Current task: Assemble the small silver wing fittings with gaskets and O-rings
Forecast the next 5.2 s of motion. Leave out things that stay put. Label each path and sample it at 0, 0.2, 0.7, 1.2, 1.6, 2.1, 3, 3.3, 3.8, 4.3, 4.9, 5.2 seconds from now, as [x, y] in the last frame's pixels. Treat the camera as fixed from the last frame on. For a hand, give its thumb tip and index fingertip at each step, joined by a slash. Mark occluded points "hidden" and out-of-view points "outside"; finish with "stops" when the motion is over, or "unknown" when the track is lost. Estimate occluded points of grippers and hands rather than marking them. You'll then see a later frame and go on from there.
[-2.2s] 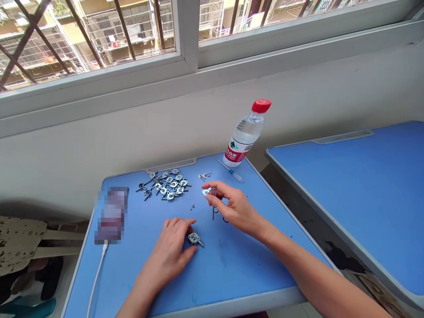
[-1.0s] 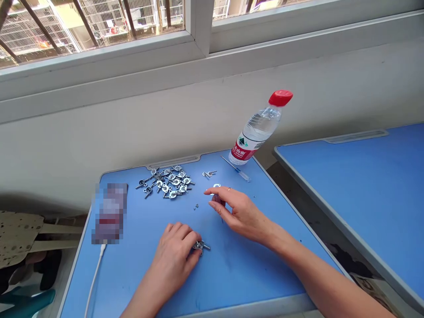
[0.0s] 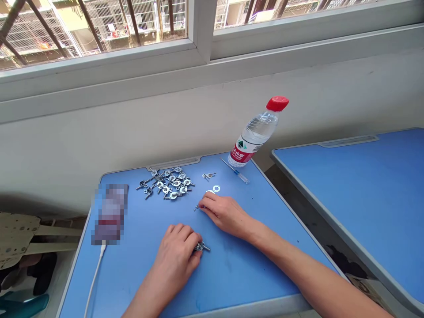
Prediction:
left hand: [195, 248]/[201, 246] [194, 248]/[201, 247] [195, 248]/[200, 246] [196, 249]/[200, 247] [194, 249]/[196, 253] [196, 248]/[197, 251] [197, 250]/[200, 250] [197, 248]/[199, 250] [197, 249]/[200, 248] [197, 247]/[200, 250] [197, 244]/[199, 252] [196, 247]/[201, 247]
right hand: [203, 205]/[201, 210] [200, 207]/[196, 212] [201, 211]/[198, 215] [218, 236]/[213, 246] [219, 240]/[213, 252] [221, 241]/[213, 255] [208, 238]/[205, 250] [206, 237]/[205, 250] [207, 234]/[208, 246] [206, 241]/[201, 249] [211, 237]/[189, 242] [213, 237]/[191, 235]

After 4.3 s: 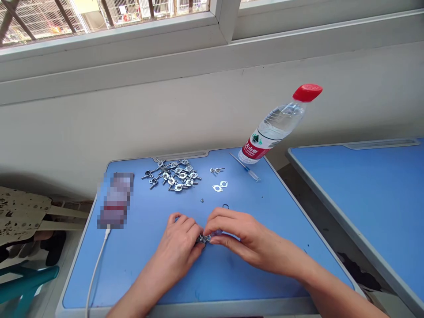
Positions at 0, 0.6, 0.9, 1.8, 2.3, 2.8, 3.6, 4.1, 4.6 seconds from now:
silver wing fitting assembly: [203, 238] [202, 239] [203, 238] [203, 239] [202, 238] [201, 235] [200, 229] [199, 229] [201, 219]
thin metal screwdriver: [216, 233] [213, 232] [212, 232] [212, 231] [209, 232] [207, 232] [211, 227] [211, 229] [215, 220]
left hand: [199, 239]/[202, 242] [199, 236]/[201, 244] [198, 239]/[204, 240] [199, 240]/[204, 240] [199, 242]/[204, 241] [198, 237]/[204, 236] [200, 234]/[205, 222] [203, 233]/[202, 229] [204, 224]/[203, 219]
right hand: [211, 234]/[205, 242] [216, 231]/[193, 233] [219, 231]/[196, 227] [216, 231]/[199, 231] [216, 233]/[194, 230] [212, 229]/[200, 231] [210, 216]/[199, 213] [206, 217]/[209, 222] [215, 209]/[208, 211]

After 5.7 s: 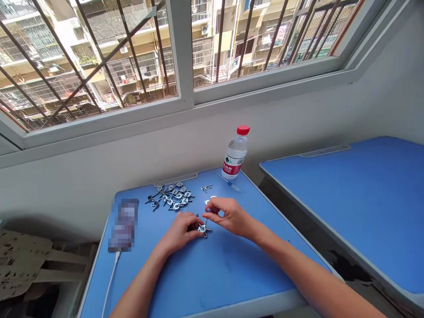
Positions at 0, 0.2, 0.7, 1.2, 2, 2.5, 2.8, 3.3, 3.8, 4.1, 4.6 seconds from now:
thin metal screwdriver: [207, 220] [206, 220] [207, 219] [207, 219] [207, 219] [207, 219] [206, 221] [204, 220] [200, 221] stops
right hand: [203, 213]/[209, 216] [205, 213]/[198, 210] [208, 212]/[206, 220] [205, 212]/[206, 220] [207, 211]/[206, 218] [207, 213]/[207, 220] [205, 213]/[206, 221] [205, 212]/[205, 220] [202, 217]/[201, 223] [202, 218]/[201, 224] [200, 219]/[199, 227]

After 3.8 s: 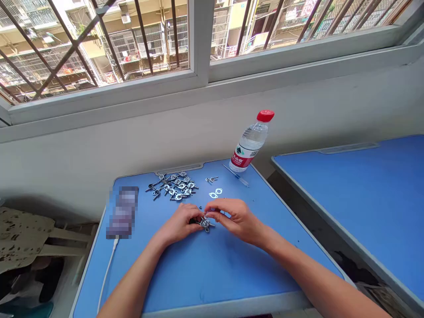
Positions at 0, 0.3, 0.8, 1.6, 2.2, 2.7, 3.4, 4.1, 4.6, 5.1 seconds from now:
right hand: [208, 212]/[205, 217] [208, 213]/[205, 218] [206, 214]/[203, 221] [208, 216]/[194, 215] [207, 211]/[200, 212] [208, 217]/[194, 216] [209, 214]/[201, 218] [207, 215]/[195, 210] [205, 213]/[209, 218] [207, 215]/[199, 216]

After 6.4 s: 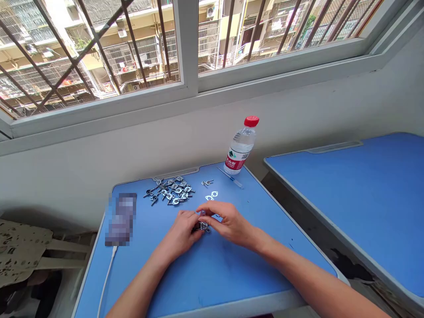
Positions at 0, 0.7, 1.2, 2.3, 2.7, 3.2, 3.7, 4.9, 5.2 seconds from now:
silver wing fitting assembly: [204, 226] [204, 228] [204, 227] [204, 227] [203, 228] [203, 229] [202, 225] [199, 212] [195, 213]
thin metal screwdriver: hidden hidden hidden hidden [210, 201] [200, 203] stops
left hand: [200, 229]/[203, 230] [200, 229]/[203, 231] [198, 230]/[202, 232] [199, 229]/[202, 232] [200, 235]/[207, 224] [195, 231]/[199, 231] [195, 227]/[196, 233] [189, 213]/[195, 219] [202, 220]/[193, 216]
right hand: [202, 215]/[197, 216] [199, 217]/[204, 222] [200, 217]/[205, 222] [200, 217]/[204, 222] [213, 195]/[214, 197] [210, 206]/[205, 206] [208, 207]/[206, 209] [204, 212]/[207, 224] [203, 215]/[205, 225]

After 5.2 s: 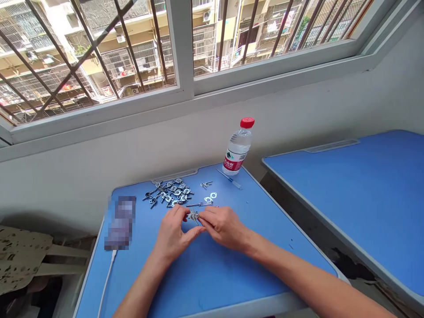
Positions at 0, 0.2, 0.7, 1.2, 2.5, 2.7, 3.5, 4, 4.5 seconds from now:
silver wing fitting assembly: [193, 216] [193, 217] [195, 219] [196, 218] [196, 220] [196, 220] [196, 226] [196, 228] [196, 230]
left hand: [201, 222]/[191, 219] [199, 222]/[192, 220] [200, 226]/[193, 223] [194, 227]/[193, 227] [200, 228]/[194, 228] [200, 229]/[195, 212] [190, 230]/[199, 223] [190, 230]/[200, 226] [187, 234]/[198, 232]
right hand: [202, 217]/[204, 227] [204, 219]/[206, 228] [202, 220]/[206, 229] [210, 218]/[208, 226] [204, 216]/[210, 227] [202, 218]/[205, 228] [196, 234]/[204, 227] [197, 235]/[205, 230] [200, 227]/[207, 236]

